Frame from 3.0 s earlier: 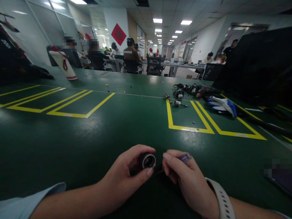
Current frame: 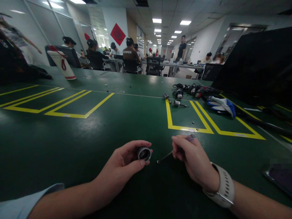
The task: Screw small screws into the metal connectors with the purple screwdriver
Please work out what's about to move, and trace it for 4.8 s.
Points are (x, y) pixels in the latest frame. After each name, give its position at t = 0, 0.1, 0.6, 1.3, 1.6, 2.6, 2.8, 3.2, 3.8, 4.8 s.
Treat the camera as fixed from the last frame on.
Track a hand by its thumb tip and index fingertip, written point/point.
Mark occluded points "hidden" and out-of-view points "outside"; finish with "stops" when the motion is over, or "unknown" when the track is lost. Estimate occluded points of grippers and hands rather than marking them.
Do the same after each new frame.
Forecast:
round metal connector: (144, 155) (144, 154) (144, 154) (144, 159) (144, 159) (144, 160) (144, 160) (147, 161) (148, 163) (146, 155)
purple screwdriver: (178, 148) (177, 148) (182, 172) (171, 192) (171, 193) (169, 193) (181, 190) (215, 113) (210, 117) (190, 160)
small metal screw: (197, 130) (197, 130) (197, 130) (197, 130) (197, 130) (197, 130) (197, 130) (197, 130) (198, 129) (149, 158)
left hand: (148, 160)/(152, 145) (148, 159)/(151, 144) (149, 161)/(151, 147) (148, 160)/(153, 150) (147, 160)/(153, 150) (147, 161)/(154, 150) (148, 162)/(154, 150) (150, 166)/(156, 151) (150, 168)/(157, 154) (150, 156)/(152, 145)
right hand: (171, 137)/(176, 152) (174, 135)/(177, 149) (172, 167)/(172, 185) (163, 189)/(163, 200) (163, 190)/(162, 203) (161, 189)/(160, 201) (176, 187)/(179, 210) (206, 107)/(208, 119) (207, 113)/(208, 120) (181, 151)/(185, 176)

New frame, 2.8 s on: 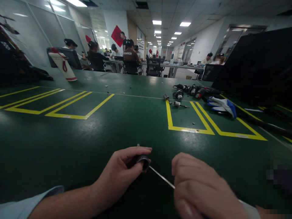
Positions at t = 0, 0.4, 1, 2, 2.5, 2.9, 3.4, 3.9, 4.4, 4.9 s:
round metal connector: (143, 162) (147, 162) (148, 164) (146, 156) (147, 158) (146, 158) (146, 156) (145, 158) stops
purple screwdriver: (181, 193) (215, 113) (210, 118) (190, 162) (181, 167) (181, 169) (180, 173) (174, 179) (174, 179) (173, 188)
small metal screw: (198, 130) (198, 130) (198, 130) (148, 159) hidden hidden hidden hidden hidden hidden
left hand: (147, 163)/(154, 151) (150, 167)/(156, 153) (150, 169)/(157, 156) (149, 157)/(152, 146) (150, 164)/(153, 148) (149, 167)/(154, 152) (149, 159)/(151, 147) (147, 158)/(153, 148) (146, 159)/(154, 149) (143, 160)/(154, 150)
right hand: (175, 189)/(179, 213) (206, 107)/(208, 120) (207, 113)/(209, 120) (181, 153)/(185, 178) (168, 163)/(174, 184) (167, 163)/(176, 187) (170, 171)/(172, 188) (162, 180)/(162, 191) (161, 179)/(162, 190) (163, 184)/(163, 196)

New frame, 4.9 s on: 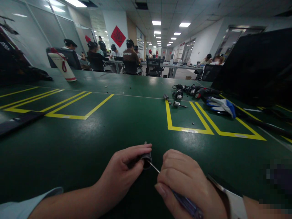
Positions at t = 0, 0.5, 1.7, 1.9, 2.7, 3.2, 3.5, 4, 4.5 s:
round metal connector: (146, 159) (145, 160) (144, 159) (144, 158) (145, 158) (145, 159) (146, 159) (145, 157) (143, 143)
purple screwdriver: (172, 189) (172, 185) (169, 189) (169, 189) (168, 190) (169, 189) (168, 190) (165, 192) (176, 152)
left hand: (142, 160)/(153, 150) (141, 160)/(153, 151) (142, 157)/(152, 148) (142, 157)/(151, 148) (143, 157)/(153, 148) (142, 158)/(154, 148) (141, 158)/(154, 149) (141, 155)/(153, 149) (144, 150)/(148, 134)
right hand: (161, 185)/(161, 196) (169, 182)/(165, 194) (169, 186)/(162, 197) (169, 186)/(160, 197) (169, 186)/(159, 197) (169, 187)/(161, 198) (167, 186)/(160, 198) (164, 188)/(157, 198) (169, 149)/(170, 149)

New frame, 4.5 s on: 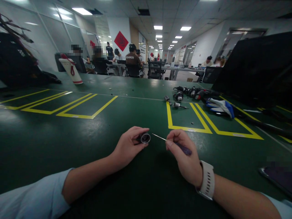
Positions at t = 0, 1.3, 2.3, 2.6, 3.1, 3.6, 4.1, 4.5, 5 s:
round metal connector: (145, 138) (144, 145) (145, 146) (142, 144) (141, 143) (142, 144) (144, 150) stops
purple screwdriver: (173, 144) (168, 162) (169, 150) (168, 146) (167, 147) (171, 149) (170, 152) (172, 159) (171, 159)
left hand: (146, 144)/(150, 130) (149, 147)/(147, 148) (150, 147)/(148, 149) (153, 148)/(147, 149) (151, 147)/(145, 147) (152, 149)/(147, 149) (154, 156)/(147, 155) stops
right hand: (168, 142)/(169, 142) (160, 162)/(160, 166) (163, 148)/(164, 156) (165, 143)/(165, 147) (164, 144)/(164, 147) (166, 146)/(165, 151) (166, 150)/(167, 157) (167, 155)/(166, 162) (166, 155)/(167, 163)

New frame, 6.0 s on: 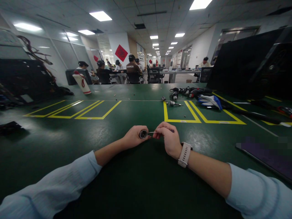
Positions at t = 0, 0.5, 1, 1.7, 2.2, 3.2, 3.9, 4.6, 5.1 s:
purple screwdriver: (159, 132) (159, 132) (158, 130) (158, 134) (160, 132) (161, 130) (163, 123) (162, 122) (171, 123)
left hand: (151, 137)/(146, 137) (150, 137)/(146, 137) (150, 135)/(146, 136) (150, 137)/(146, 138) (150, 137)/(146, 137) (152, 139)/(147, 138) (151, 136)/(150, 137) (166, 154)/(159, 150) (158, 145)/(152, 143)
right hand: (158, 130)/(157, 133) (156, 131)/(156, 136) (158, 128)/(158, 130) (155, 132)/(154, 138) (157, 130)/(157, 136) (161, 128)/(161, 129) (166, 120)/(166, 121) (163, 120)/(162, 120) (165, 121)/(167, 121)

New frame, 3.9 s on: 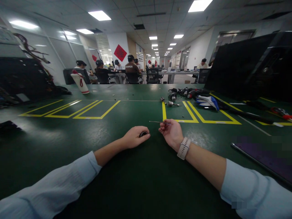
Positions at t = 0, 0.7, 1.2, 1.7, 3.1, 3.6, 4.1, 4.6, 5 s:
round metal connector: (143, 134) hidden hidden (146, 133) (148, 141) (148, 140) (149, 137) (149, 139) (148, 141)
purple screwdriver: (162, 123) (160, 122) (169, 123) (171, 141) (168, 148) (165, 143) (169, 144) (170, 146) (165, 150)
left hand: (150, 136)/(149, 137) (165, 153)/(158, 149) (157, 145)/(151, 143) (148, 137)/(150, 135) (151, 150)/(154, 139) (151, 150)/(155, 138) (152, 144)/(154, 131) (152, 143)/(153, 132) (151, 143)/(152, 135)
right hand: (165, 120)/(165, 121) (161, 120)/(160, 120) (164, 121)/(165, 121) (166, 134)/(165, 142) (159, 141)/(159, 152) (156, 141)/(158, 152) (160, 137)/(161, 146) (160, 139)/(159, 147) (154, 145)/(155, 151)

